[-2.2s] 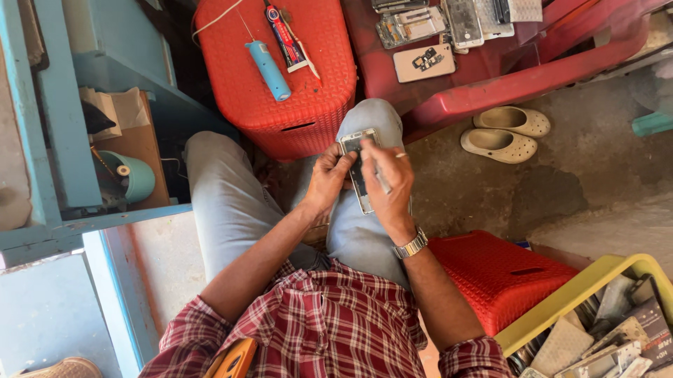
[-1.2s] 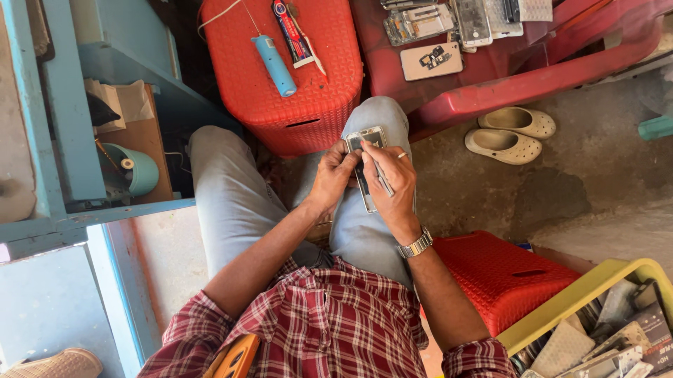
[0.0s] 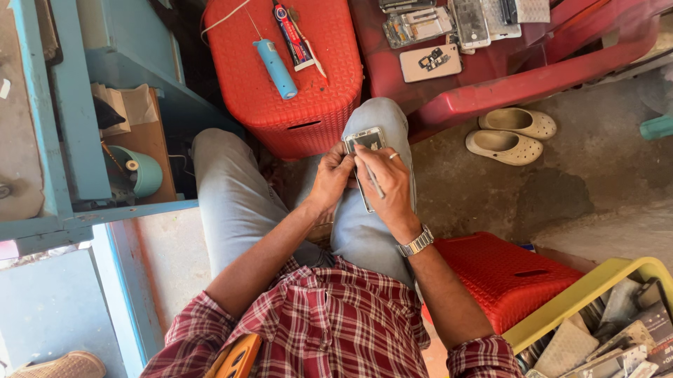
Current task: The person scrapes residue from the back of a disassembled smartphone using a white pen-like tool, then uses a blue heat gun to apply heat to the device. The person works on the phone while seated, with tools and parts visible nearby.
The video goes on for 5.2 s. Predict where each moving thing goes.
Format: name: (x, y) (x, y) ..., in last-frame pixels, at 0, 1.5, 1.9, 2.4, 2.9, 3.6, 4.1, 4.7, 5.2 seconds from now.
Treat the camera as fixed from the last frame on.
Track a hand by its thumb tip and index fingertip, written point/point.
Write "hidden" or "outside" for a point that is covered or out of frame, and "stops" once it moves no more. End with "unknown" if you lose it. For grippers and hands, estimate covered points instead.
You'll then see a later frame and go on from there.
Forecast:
white and red pen-like cutter: (373, 181) (379, 178) (385, 177) stops
right hand: (359, 160)/(358, 147) (361, 158)/(360, 144) (366, 154)/(367, 142) (369, 157)/(371, 146) (368, 155)/(370, 144) (370, 156)/(371, 144) (368, 153)/(370, 140) (371, 155)/(370, 142) (366, 157)/(365, 144)

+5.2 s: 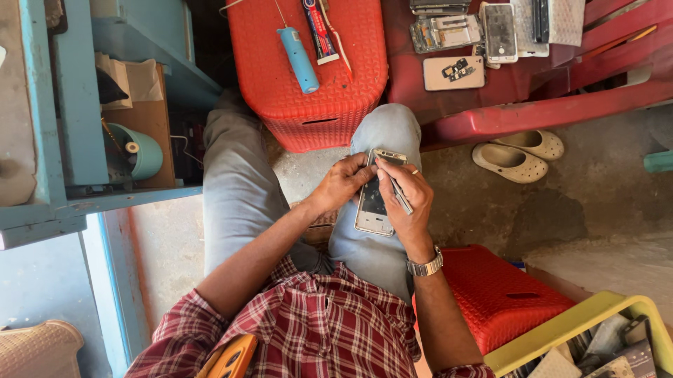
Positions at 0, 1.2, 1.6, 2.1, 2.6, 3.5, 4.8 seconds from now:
white disassembled smartphone frame: (381, 191) (380, 192) (379, 192) (380, 191) (378, 192) (382, 189) (395, 175)
white and red pen-like cutter: (400, 194) (405, 194) (408, 193) (414, 194) (412, 193) (417, 194) (440, 225)
left hand: (373, 169)/(378, 170) (375, 169)/(379, 172) (376, 169)/(377, 174) (375, 174)/(364, 146) (376, 173)/(367, 145) (374, 181)/(366, 153) (358, 200)/(370, 187)
right hand: (381, 170)/(383, 157) (385, 170)/(387, 157) (387, 169)/(387, 157) (396, 169)/(397, 157) (393, 167)/(396, 157) (395, 168)/(394, 158) (411, 202)/(427, 186)

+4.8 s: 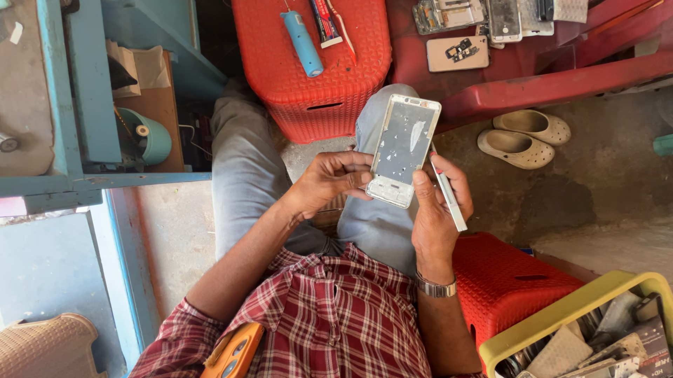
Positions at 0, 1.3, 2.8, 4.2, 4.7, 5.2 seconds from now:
white disassembled smartphone frame: (403, 150) (359, 154) (360, 153) (379, 160) (376, 176) (374, 174)
white and red pen-like cutter: (448, 196) (412, 197) (411, 193) (423, 192) (437, 188) (444, 188)
left hand: (367, 177)/(377, 165) (362, 148)/(390, 138) (361, 146)/(387, 139) (374, 183)/(410, 158) (369, 181)/(380, 143) (371, 172)/(381, 138)
right hand: (419, 175)/(434, 159) (389, 187)/(403, 168) (386, 184)/(399, 165) (400, 179)/(412, 157) (423, 176)/(418, 160) (428, 177)/(426, 162)

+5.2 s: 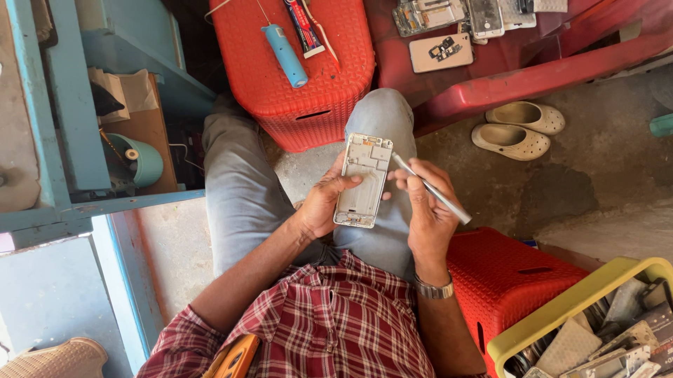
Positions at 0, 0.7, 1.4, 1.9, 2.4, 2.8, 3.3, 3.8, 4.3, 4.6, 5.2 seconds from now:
white disassembled smartphone frame: (364, 181) (361, 177) (359, 181) (364, 183) (371, 177) (369, 178) (366, 179) (364, 182) (358, 169) (346, 162) (353, 153)
white and red pen-like cutter: (433, 190) (449, 182) (405, 187) (402, 191) (422, 183) (421, 185) (414, 186) (412, 189) (408, 183) (401, 186) (421, 179)
left hand: (360, 179)/(368, 144) (338, 151)/(374, 146) (361, 176)/(359, 134) (365, 178)/(353, 136) (358, 172)/(352, 140) (342, 157)/(353, 149) (342, 156)/(345, 134) (343, 160)/(341, 135) (332, 162)/(328, 148) (320, 151)/(312, 138) (320, 149)/(310, 140)
right hand: (416, 180)/(414, 164) (466, 195)/(450, 173) (391, 203)/(394, 185) (370, 208)/(376, 193) (392, 195)/(394, 184) (390, 198)/(393, 186) (384, 200)/(386, 188) (382, 202)/(386, 190) (382, 192)/(384, 184) (373, 188)/(377, 178) (392, 170)/(399, 160)

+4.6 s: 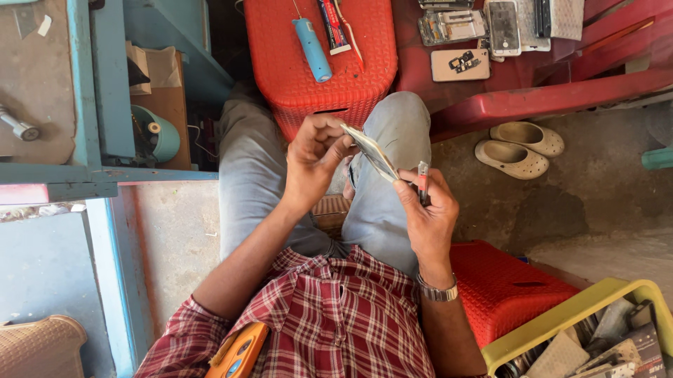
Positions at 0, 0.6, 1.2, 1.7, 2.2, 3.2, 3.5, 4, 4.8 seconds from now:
white disassembled smartphone frame: (371, 153) (378, 146) (377, 145) (392, 146) (393, 148) (397, 148) (395, 148) (404, 135) (323, 102)
white and red pen-like cutter: (423, 182) (444, 176) (445, 175) (477, 161) (483, 159) (486, 177) (483, 184) (464, 197) (390, 113)
left hand: (346, 141)/(340, 128) (344, 140)/(336, 131) (344, 140)/(336, 130) (353, 151)/(349, 114) (355, 150)/(351, 117) (356, 149)/(354, 116) (356, 147)/(355, 113) (382, 177)/(391, 172) (311, 116)/(320, 110)
right hand: (396, 181)/(400, 172) (416, 165)/(424, 156) (418, 163)/(424, 152) (450, 155)/(434, 144) (453, 153)/(435, 148) (453, 162)/(445, 149) (444, 166)/(444, 150) (440, 162)/(448, 152) (383, 127)/(383, 117)

